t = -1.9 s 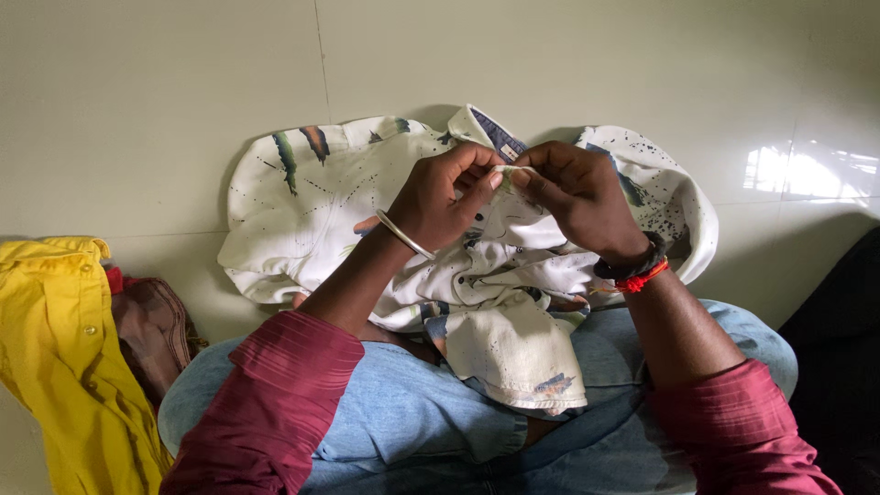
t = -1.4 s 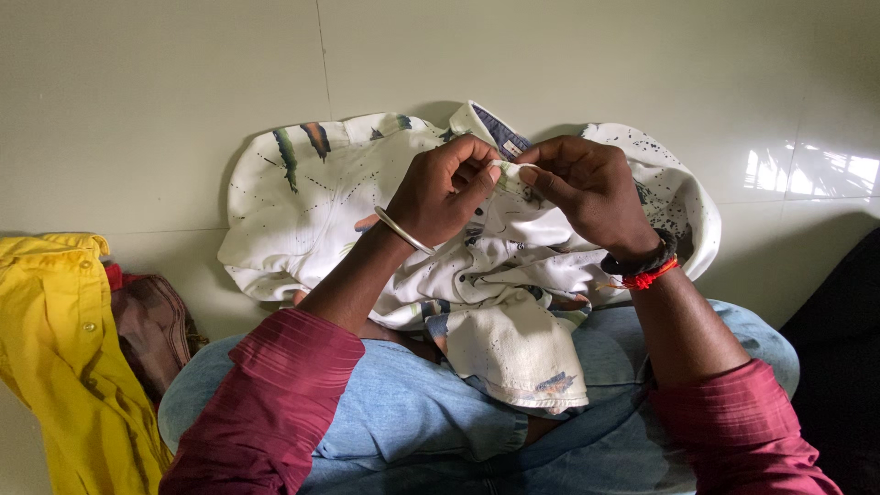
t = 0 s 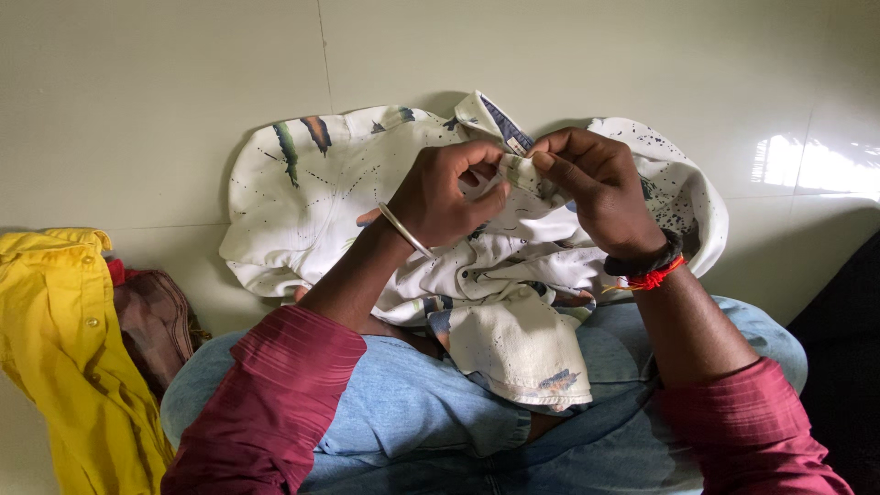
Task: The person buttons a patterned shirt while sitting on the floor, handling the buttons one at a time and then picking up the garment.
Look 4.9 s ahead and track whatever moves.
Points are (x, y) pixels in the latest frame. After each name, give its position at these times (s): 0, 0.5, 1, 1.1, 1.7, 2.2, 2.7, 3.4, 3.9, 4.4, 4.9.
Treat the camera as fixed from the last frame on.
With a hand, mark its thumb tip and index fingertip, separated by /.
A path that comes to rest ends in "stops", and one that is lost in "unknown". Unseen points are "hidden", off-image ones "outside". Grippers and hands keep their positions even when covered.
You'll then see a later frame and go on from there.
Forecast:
white patterned shirt: (474, 237) (478, 229) (480, 229) (479, 229) (478, 227) (475, 231) (458, 226) (470, 236) (470, 236) (464, 231) (473, 232)
left hand: (506, 189)/(507, 171) (500, 174)/(511, 159) (508, 186)/(510, 171) (509, 196)/(499, 187) (496, 185)/(496, 176) (484, 195)/(484, 170) (469, 221)/(465, 206) (482, 209)/(475, 202) (483, 208)/(482, 206) (486, 209)/(477, 207) (494, 212)/(474, 208)
right hand: (543, 158)/(532, 162) (526, 194)/(527, 179) (530, 184)/(536, 171) (535, 168)/(546, 149) (547, 145)/(568, 142) (504, 210)/(505, 199) (497, 235)/(498, 223) (505, 221)/(509, 205) stops

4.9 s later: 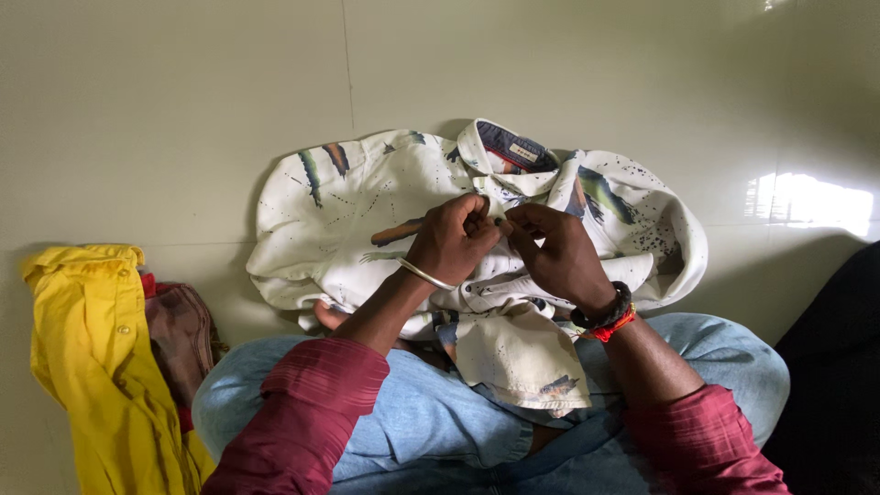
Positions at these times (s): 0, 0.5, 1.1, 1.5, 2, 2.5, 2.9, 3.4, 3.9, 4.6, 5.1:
left hand: (497, 229)/(480, 226) (493, 226)/(485, 227) (491, 226)/(480, 229) (491, 228)/(482, 223) (490, 226)/(484, 207) (490, 220)/(486, 204) (486, 219)/(485, 203) (486, 209)/(481, 194) (496, 225)/(490, 214) (490, 217)/(490, 213) (492, 214)/(489, 214)
right hand: (508, 230)/(508, 225) (510, 228)/(510, 226) (507, 227)/(505, 225) (509, 228)/(505, 218) (511, 226)/(504, 213) (509, 231)/(502, 216) (506, 230)/(500, 217) (494, 236)/(499, 215) (525, 202)/(530, 195) (528, 206)/(533, 198) (507, 221)/(509, 216)

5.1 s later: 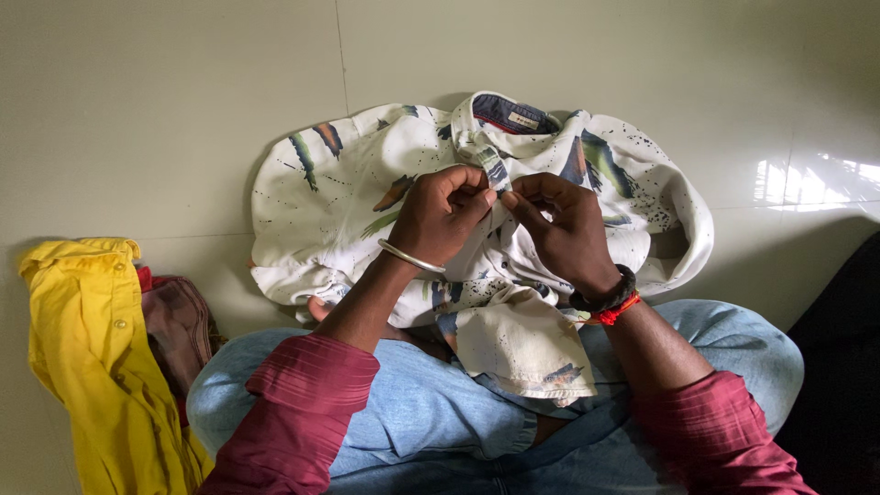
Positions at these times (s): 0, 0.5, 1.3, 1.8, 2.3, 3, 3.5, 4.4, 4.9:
left hand: (492, 194)/(489, 195) (489, 198)/(476, 206) (499, 207)/(492, 196) (497, 204)/(486, 197) (493, 202)/(486, 187) (485, 207)/(481, 199) (492, 220)/(507, 198) (493, 210)/(501, 193) (493, 210)/(501, 195)
right hand: (508, 201)/(510, 196) (506, 204)/(505, 201) (511, 201)/(513, 194) (510, 205)/(513, 193) (507, 208)/(505, 193) (504, 210)/(508, 192) (516, 205)/(509, 180) (520, 218)/(518, 170) (511, 217)/(516, 181)

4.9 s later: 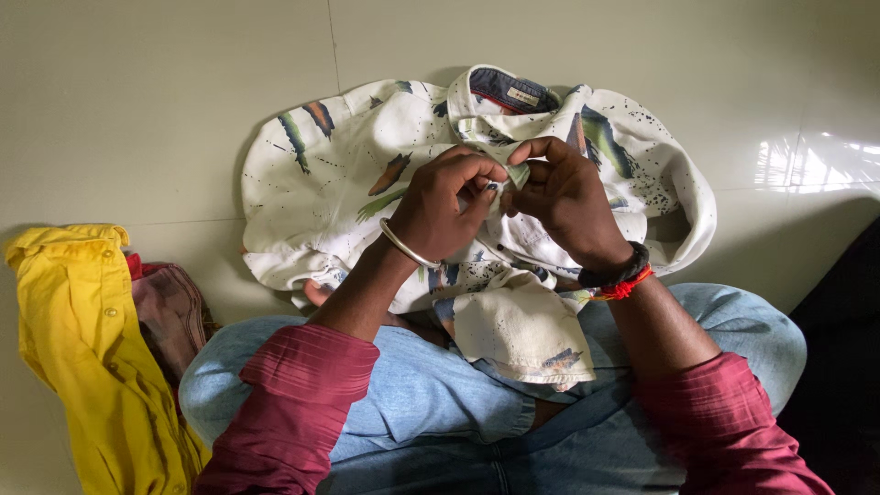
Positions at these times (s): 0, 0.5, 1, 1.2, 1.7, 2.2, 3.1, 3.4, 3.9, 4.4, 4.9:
left hand: (490, 190)/(498, 175) (449, 152)/(454, 135) (478, 205)/(472, 201) (475, 215)/(458, 190) (477, 222)/(470, 174) (475, 227)/(471, 212) (485, 203)/(484, 200) (484, 203)/(477, 203) stops
right hand: (509, 198)/(514, 160) (548, 148)/(542, 138) (518, 172)/(509, 171) (493, 217)/(499, 189) (504, 215)/(511, 193) (493, 279)/(482, 261) (504, 201)/(508, 210) stops

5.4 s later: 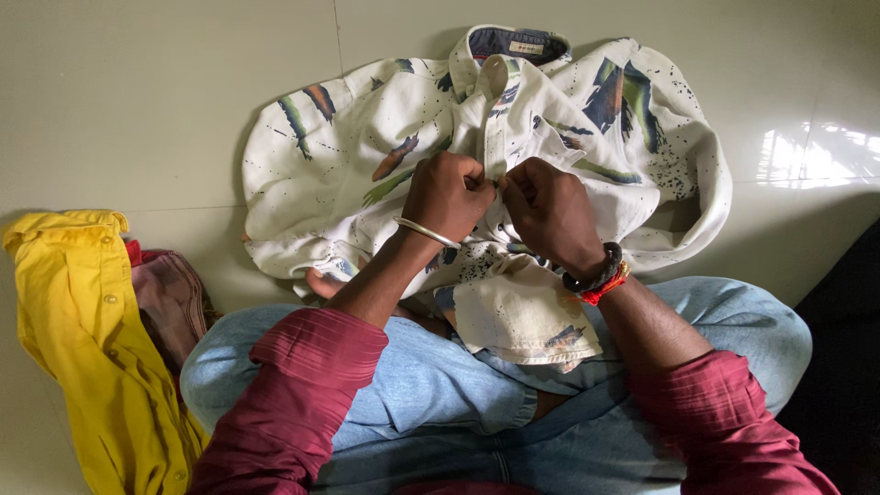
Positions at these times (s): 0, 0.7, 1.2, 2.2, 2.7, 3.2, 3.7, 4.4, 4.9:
left hand: (490, 185)/(479, 190) (493, 186)/(479, 194) (493, 192)/(474, 197) (499, 190)/(482, 187) (493, 181)/(478, 183) (483, 185)/(474, 183) (484, 187)/(479, 187) (489, 165)/(473, 177) (505, 178)/(498, 174)
right hand: (503, 185)/(511, 187) (503, 186)/(507, 183) (500, 197)/(509, 204) (508, 197)/(508, 195) (501, 206)/(500, 195) (498, 209)/(486, 183) (494, 212)/(488, 195) (498, 203)/(494, 182) (506, 203)/(518, 188)

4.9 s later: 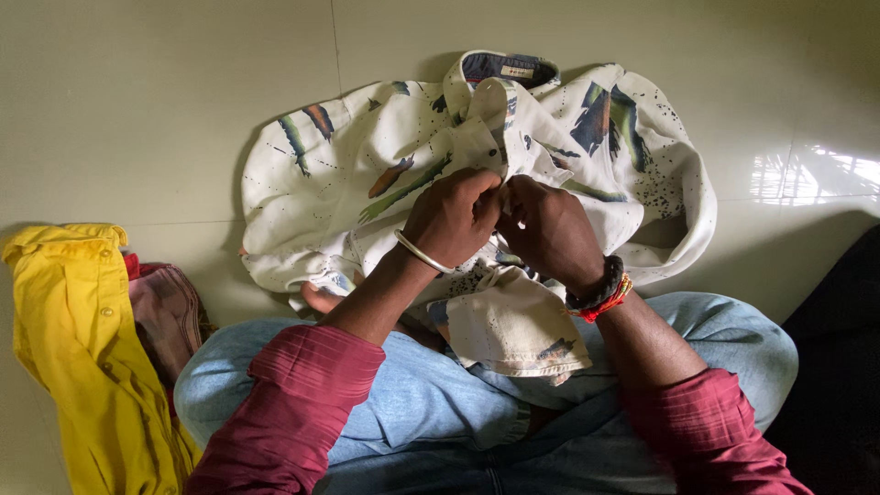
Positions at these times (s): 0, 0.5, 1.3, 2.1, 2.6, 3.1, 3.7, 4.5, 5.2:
left hand: (497, 195)/(491, 191) (487, 196)/(486, 187) (479, 191)/(470, 186) (457, 178)/(413, 147) (416, 224)/(409, 223) (410, 215)/(406, 218) (351, 201)/(349, 208) (469, 266)/(467, 256) (427, 303)/(425, 283)
right hand: (498, 219)/(510, 205) (508, 207)/(509, 199) (537, 178)/(536, 173) (547, 156)/(560, 140) (495, 252)/(520, 246) (493, 258)/(534, 270) (578, 232)/(604, 220) (495, 280)/(524, 214) (573, 298)/(569, 288)

